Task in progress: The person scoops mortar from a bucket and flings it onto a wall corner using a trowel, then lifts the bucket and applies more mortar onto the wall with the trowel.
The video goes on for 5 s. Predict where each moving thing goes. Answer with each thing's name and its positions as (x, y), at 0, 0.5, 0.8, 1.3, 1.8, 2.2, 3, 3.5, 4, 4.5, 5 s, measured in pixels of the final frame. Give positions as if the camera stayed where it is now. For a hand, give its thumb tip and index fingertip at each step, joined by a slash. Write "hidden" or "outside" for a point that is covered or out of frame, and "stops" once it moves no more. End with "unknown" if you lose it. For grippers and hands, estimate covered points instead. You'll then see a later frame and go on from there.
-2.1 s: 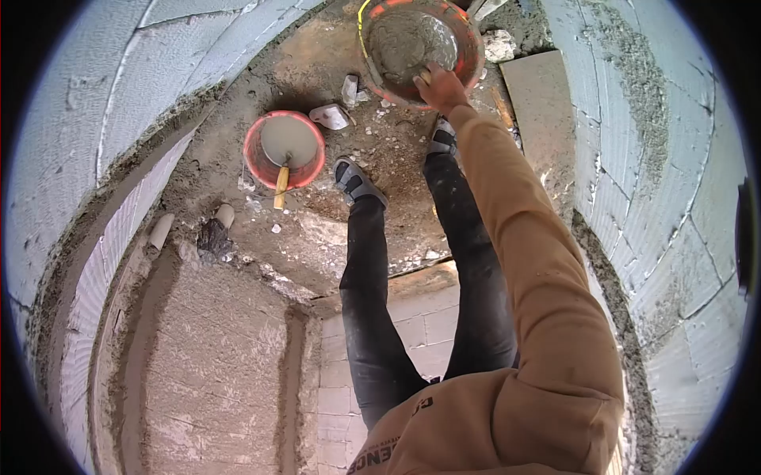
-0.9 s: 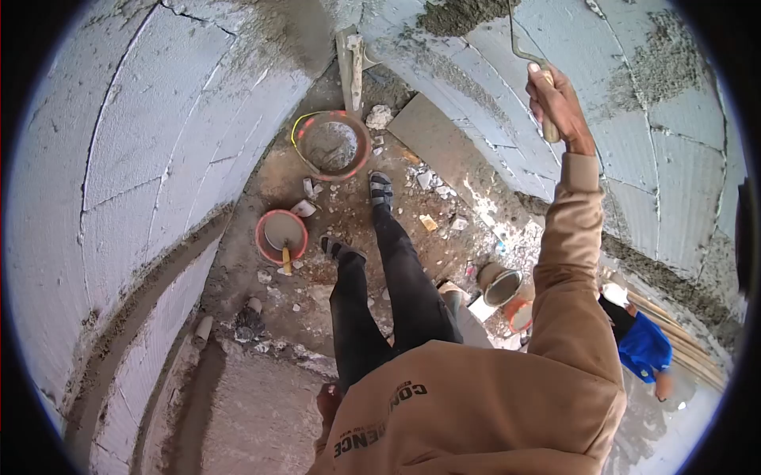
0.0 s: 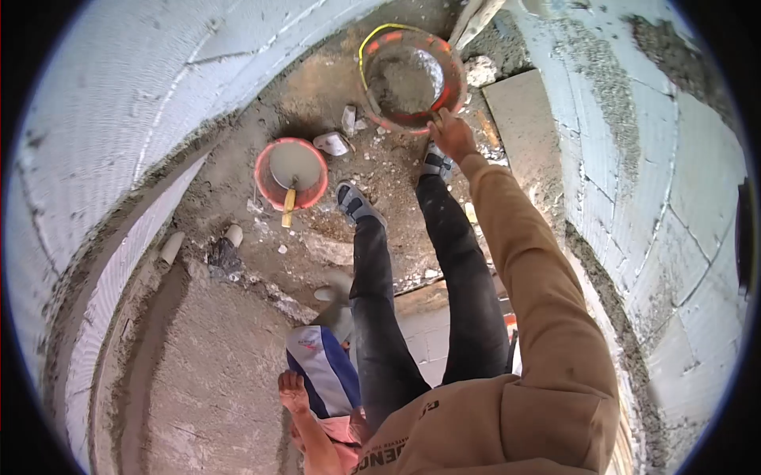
wooden-handled trowel: (419, 104) hidden outside (658, 170) (407, 88) (426, 93) (680, 120) (485, 103) (410, 90) (519, 87) (536, 130)
left hand: (286, 384)/(286, 382) (294, 293)/(301, 282) (298, 270)/(303, 262) (336, 389)/(336, 383) (358, 396)/(353, 391) (337, 396)/(332, 388) (336, 385)/(330, 378) (330, 353)/(326, 347) (311, 355)/(307, 349) (286, 337)/(283, 325) (305, 330)/(302, 322)
right hand: (429, 123)/(438, 114) outside (654, 472)/(641, 447) (654, 220)/(645, 215) (406, 91)/(414, 88) (441, 123)/(453, 108) (683, 142)/(666, 139) (495, 133)/(498, 121) (416, 111)/(425, 105) (535, 148)/(549, 121) (560, 147)/(551, 151)

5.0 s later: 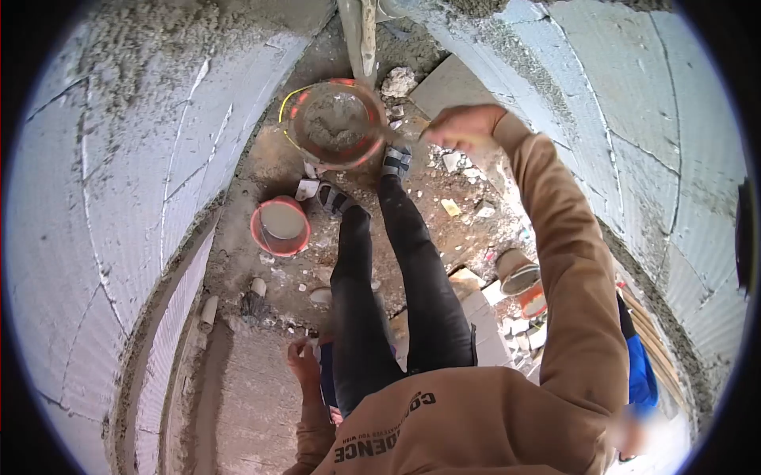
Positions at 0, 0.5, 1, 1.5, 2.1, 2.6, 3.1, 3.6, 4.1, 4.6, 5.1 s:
wooden-handled trowel: (407, 138) (375, 132) (333, 134) (335, 129) (448, 55) (357, 107) (327, 133) (333, 168) (436, 85) (340, 124) (337, 122)
left hand: (307, 345)/(305, 340) (309, 342)/(308, 336) (289, 347)/(287, 344) (283, 340)/(282, 335) (297, 328)/(296, 323) (293, 341)/(294, 337) (284, 337)/(284, 334) (286, 331)/(286, 324) (306, 328)/(305, 325) (302, 338)/(301, 335) (296, 333)/(295, 328)
right hand: (431, 142)/(435, 146) (395, 157)/(398, 144) (342, 144)/(350, 140) (357, 159)/(366, 143) (451, 65)/(454, 72) (365, 124)/(367, 121) (341, 147)/(348, 139) (363, 182)/(371, 171) (449, 110)/(453, 110) (346, 129)/(351, 124) (353, 140)/(360, 129)

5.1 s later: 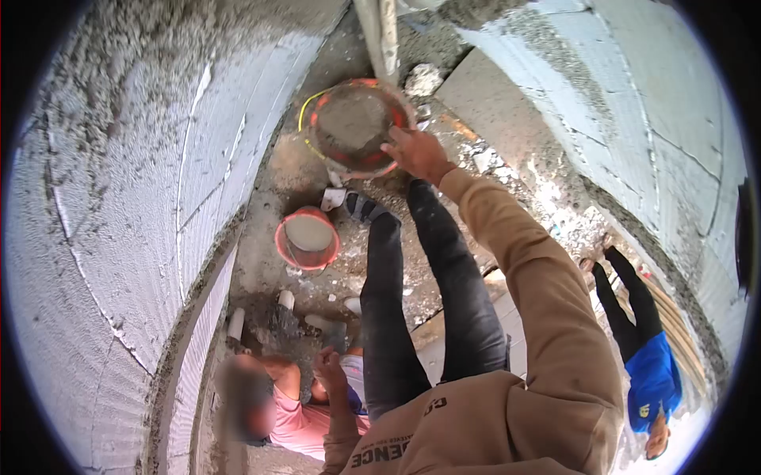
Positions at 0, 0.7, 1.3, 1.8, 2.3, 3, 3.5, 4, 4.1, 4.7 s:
wooden-handled trowel: (366, 128) (504, 53) (376, 115) (360, 140) (411, 170) (388, 119) (364, 138) (358, 222) (396, 178) (387, 125)
left hand: (333, 355)/(331, 349) (347, 337)/(345, 332) (343, 352)/(341, 348) (338, 355)/(336, 350) (327, 350)/(325, 345) (339, 346)/(337, 344) (343, 357)/(340, 353) (323, 348)/(319, 343) (325, 346)/(322, 341) (336, 344)/(334, 340)
right hand: (386, 148)/(393, 135) (508, 65)/(510, 78) (386, 131)/(386, 117) (378, 160)/(387, 148) (447, 172)/(447, 177) (402, 138)/(404, 127) (383, 155)/(391, 148) (411, 240)/(402, 216) (440, 178)/(440, 183) (401, 149)/(402, 135)

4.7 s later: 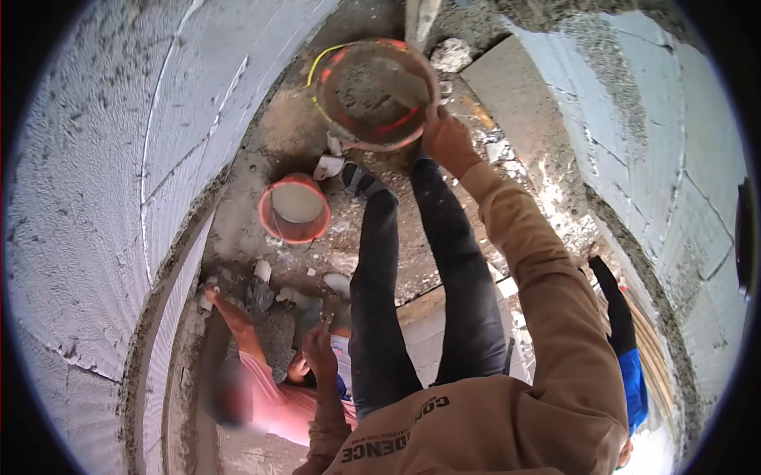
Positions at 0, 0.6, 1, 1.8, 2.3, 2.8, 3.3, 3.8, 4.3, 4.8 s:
wooden-handled trowel: (416, 95) (377, 104) (392, 183) (559, 101) (382, 90) (395, 111) (531, 103) (468, 124) (389, 114) (411, 103)
orange mortar bucket with yellow handle: (376, 94) (376, 94) (376, 94) (376, 94) (376, 94) (376, 94) (376, 94) (376, 94) (380, 97) (384, 123)
left hand: (323, 335)/(321, 330) (325, 345)/(322, 341) (310, 348)/(308, 342) (345, 340)/(342, 334) (343, 352)/(340, 348) (320, 340)/(318, 333) (315, 325)/(313, 320) (328, 229)/(323, 219) (353, 120)/(343, 121) (371, 157)/(363, 145)
right hand: (427, 125)/(431, 109) (397, 127)/(409, 120) (455, 236)/(471, 196) (585, 147)/(579, 143) (379, 106)/(387, 100) (420, 147)/(433, 132) (559, 123)/(550, 125) (488, 159)/(493, 151) (408, 125)/(411, 120) (413, 136)/(419, 126)

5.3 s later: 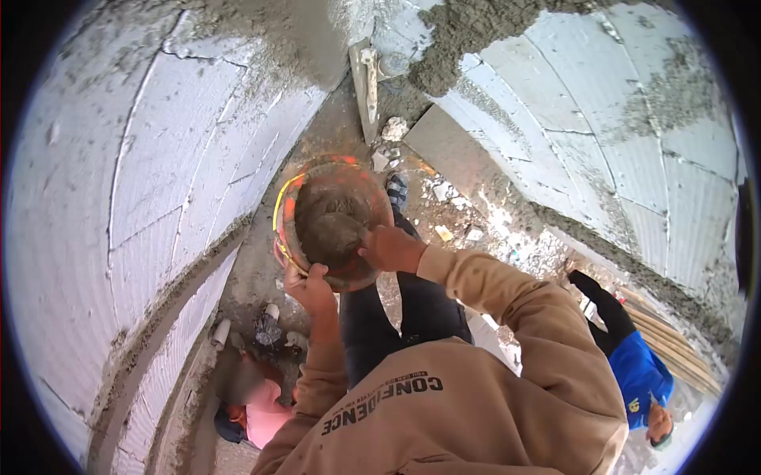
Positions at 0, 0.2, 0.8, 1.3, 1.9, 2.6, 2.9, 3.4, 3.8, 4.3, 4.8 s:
wooden-handled trowel: (347, 237) (351, 248) (371, 261) (377, 216) (424, 113) (379, 283) (367, 290) (368, 252) (436, 139) (412, 243) (360, 295)
orange mortar bucket with yellow handle: (335, 226) (333, 250) (342, 250) (339, 211) (334, 193) (353, 277) (345, 287) (342, 260) (346, 209) (355, 271) (329, 290)
left hand: (318, 262)/(310, 252) (313, 297)/(305, 279) (324, 299)/(309, 269) (315, 265)/(291, 234) (310, 253)/(284, 222) (319, 319)/(305, 283) (314, 325)/(307, 300) (306, 301)/(285, 267) (316, 265)/(289, 230) (315, 312)/(304, 287) (295, 327)/(274, 302)
right hand: (364, 248)/(369, 230) (373, 266)/(374, 239) (398, 282)/(405, 263) (413, 246)/(419, 220) (434, 100)/(433, 113) (406, 303)/(407, 284) (386, 310)/(390, 293) (405, 280)/(413, 253) (459, 137)/(456, 145) (432, 265)/(437, 249) (390, 318)/(399, 294)

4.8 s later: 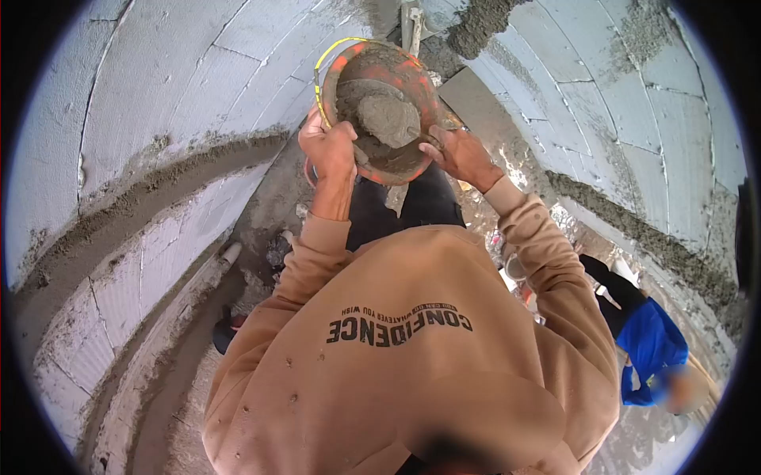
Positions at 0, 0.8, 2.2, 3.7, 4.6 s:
wooden-handled trowel: (402, 126) (485, 25) (408, 64) (394, 143) (535, 16)
orange mortar bucket with yellow handle: (379, 112) (373, 92) (383, 77) (382, 121) (377, 81)
left hand: (347, 126)/(339, 99) (349, 121)/(340, 102) (341, 95)/(331, 69) (346, 131)/(342, 97) (329, 103)/(321, 76)
right hand: (424, 147)/(433, 134) (491, 37)/(495, 44) (440, 88)/(448, 77) (414, 165)/(420, 148) (547, 40)/(549, 51)

